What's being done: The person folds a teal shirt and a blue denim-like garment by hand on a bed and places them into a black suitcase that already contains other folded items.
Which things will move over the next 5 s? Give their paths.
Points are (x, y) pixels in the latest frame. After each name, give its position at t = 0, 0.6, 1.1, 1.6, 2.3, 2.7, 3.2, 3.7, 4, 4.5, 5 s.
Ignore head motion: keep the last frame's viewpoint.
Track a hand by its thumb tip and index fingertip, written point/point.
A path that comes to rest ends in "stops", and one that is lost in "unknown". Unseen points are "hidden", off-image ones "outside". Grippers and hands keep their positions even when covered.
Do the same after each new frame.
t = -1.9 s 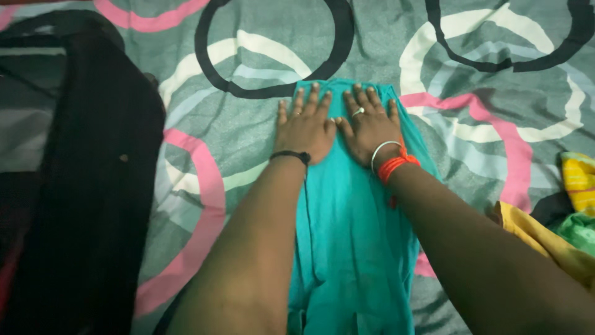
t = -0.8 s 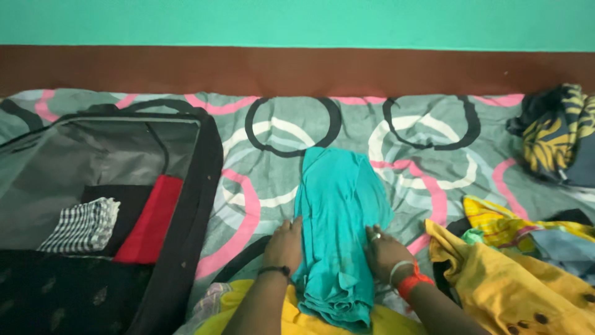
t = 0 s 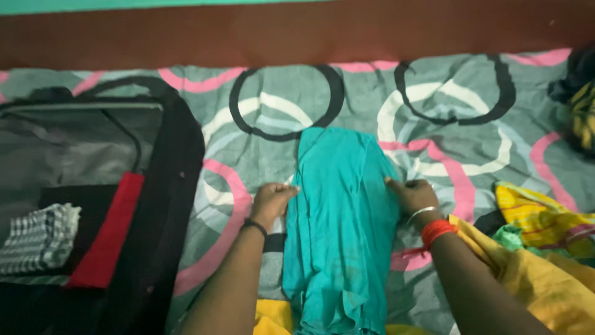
teal shirt: (339, 237) (342, 233) (342, 206) (343, 210) (347, 264) (343, 264) (346, 256) (348, 253) (346, 249) stops
left hand: (298, 191)/(291, 199) (314, 176)/(312, 178) (318, 111)/(317, 113) (313, 139)/(314, 130) (299, 318)/(311, 295) (330, 253)/(331, 226) (340, 250)/(322, 220) (343, 230)/(333, 203) (345, 230)/(331, 203) (340, 221)/(337, 195) (335, 228)/(312, 197)
right hand: (388, 183)/(405, 190) (372, 164)/(369, 164) (363, 117)/(370, 124) (383, 141)/(383, 134) (400, 297)/(379, 287) (349, 253)/(345, 230) (347, 240)/(368, 211) (344, 230)/(349, 198) (347, 226)/(353, 195) (357, 212)/(362, 180) (353, 220)/(373, 192)

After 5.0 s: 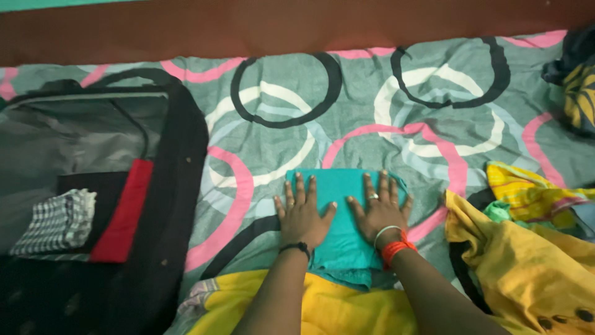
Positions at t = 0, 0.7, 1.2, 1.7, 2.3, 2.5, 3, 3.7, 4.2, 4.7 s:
teal shirt: (345, 223) (346, 219) (349, 227) (346, 228) (345, 177) (350, 187) (350, 198) stops
left hand: (333, 205)/(311, 178) (314, 216)/(295, 214) (328, 213)/(322, 212) (329, 208)/(339, 206) (317, 183)/(315, 173) (315, 190)/(314, 185) (315, 199)/(308, 198) (297, 179)/(285, 183) (342, 196)/(336, 173) (315, 191)/(295, 175)
right hand: (350, 198)/(369, 173) (366, 216)/(378, 199) (366, 208)/(378, 228) (366, 201)/(375, 220) (379, 186)/(373, 173) (380, 201)/(371, 193) (380, 198)/(390, 206) (407, 177)/(411, 174) (346, 193)/(350, 171) (376, 185)/(392, 169)

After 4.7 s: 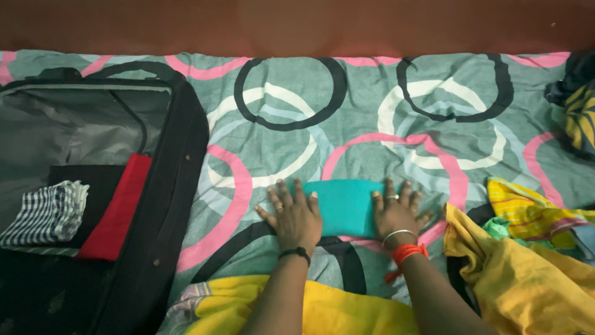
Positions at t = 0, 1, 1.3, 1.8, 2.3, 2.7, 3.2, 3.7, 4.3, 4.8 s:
teal shirt: (346, 207) (341, 206) (343, 218) (315, 211) (224, 192) (69, 162) (132, 190) (140, 196) (142, 228) (125, 214)
left hand: (315, 196)/(295, 178) (324, 194)/(295, 198) (324, 191)/(317, 201) (257, 186)/(279, 187) (112, 200)/(174, 165) outside/(47, 177) (82, 213)/(102, 219) (90, 221)/(87, 246) (95, 206)/(115, 224) (70, 173)/(45, 167)
right hand: (375, 194)/(391, 178) (364, 194)/(387, 191) (363, 196)/(360, 208) (356, 196)/(338, 194) (275, 177)/(270, 172) (129, 129)/(133, 132) (143, 158)/(161, 154) (171, 158)/(177, 150) (153, 207)/(150, 191) (157, 191)/(147, 165)

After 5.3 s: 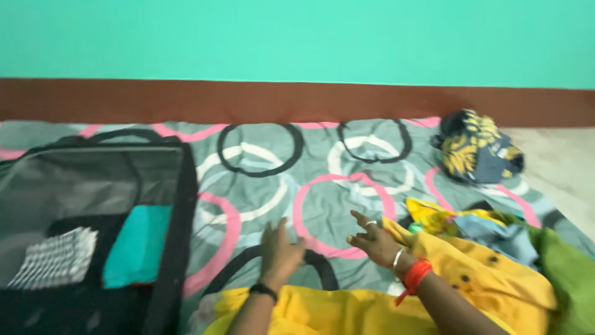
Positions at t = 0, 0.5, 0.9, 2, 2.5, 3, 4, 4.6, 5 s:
light blue denim shirt: (497, 236) (497, 236) (516, 229) (436, 256) (318, 218) (316, 226) (329, 257) (336, 220) (343, 245)
mustard yellow buttoned garment: (483, 277) (483, 277) (483, 277) (483, 277) (460, 294) (458, 291) (447, 248) stops
left hand: (304, 237)/(285, 216) (295, 234)/(277, 225) (294, 233)/(276, 225) (341, 255)/(345, 255) (226, 195)/(235, 195) (277, 225)/(232, 205) (272, 229)/(265, 229) (274, 204)/(276, 194) (294, 222)/(290, 238)
right hand: (349, 238)/(353, 211) (401, 214)/(412, 210) (462, 205)/(461, 212) (316, 319)/(306, 319) (357, 288)/(350, 281) (381, 287)/(362, 276) (335, 219)/(337, 212) (364, 183)/(364, 184) (370, 199)/(365, 208)

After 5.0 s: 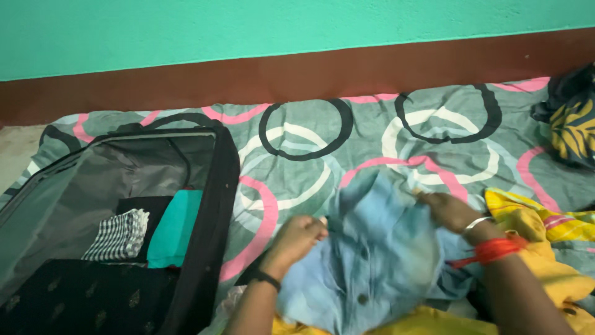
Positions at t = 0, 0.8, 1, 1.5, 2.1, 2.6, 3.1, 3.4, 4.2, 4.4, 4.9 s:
light blue denim shirt: (367, 256) (365, 252) (364, 250) (357, 238) (357, 247) (360, 248) (358, 248) (358, 249) (368, 255) (369, 266) (369, 285)
left hand: (323, 218)/(321, 236) (315, 219)/(315, 205) (324, 221)/(323, 189) (295, 181)/(304, 189) (326, 208)/(324, 200) (325, 204)/(323, 198) (297, 183)/(301, 188) (300, 196)/(303, 198) (322, 232)/(307, 225) (326, 272)/(310, 256) (325, 314)/(323, 294)
right hand: (425, 193)/(420, 203) (395, 205)/(392, 208) (430, 187)/(411, 191) (420, 183)/(408, 187) (398, 198)/(398, 197) (401, 195)/(399, 198) (403, 196)/(400, 197) (411, 194)/(405, 194) (414, 223)/(416, 221) (397, 258)/(401, 255) (381, 299)/(397, 275)

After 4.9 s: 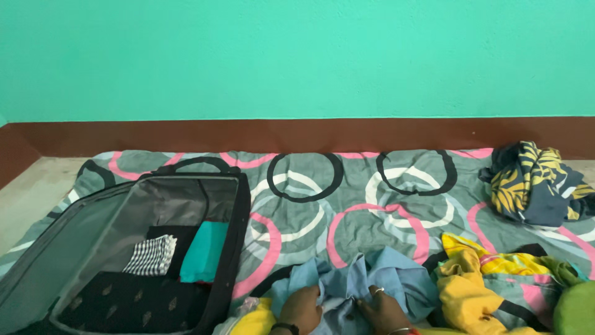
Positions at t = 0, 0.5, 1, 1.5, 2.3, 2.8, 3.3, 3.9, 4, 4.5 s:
light blue denim shirt: (351, 290) (349, 295) (338, 289) (338, 283) (351, 281) (348, 278) (344, 241) (378, 161) (386, 148) (384, 190)
left hand: (321, 306)/(319, 293) (312, 284)/(306, 275) (311, 281)/(305, 271) (309, 283)/(306, 276) (313, 276)/(309, 276) (324, 258)/(316, 255) (315, 198)/(305, 193) (319, 70)/(302, 77) (316, 56)/(294, 68) (314, 152)/(310, 161)
right hand: (359, 302)/(371, 287) (361, 298)/(374, 286) (354, 284)/(359, 286) (352, 274)/(360, 273) (365, 281)/(367, 285) (366, 272)/(371, 270) (375, 199)/(387, 192) (469, 63)/(482, 59) (490, 40)/(501, 30) (474, 146)/(460, 146)

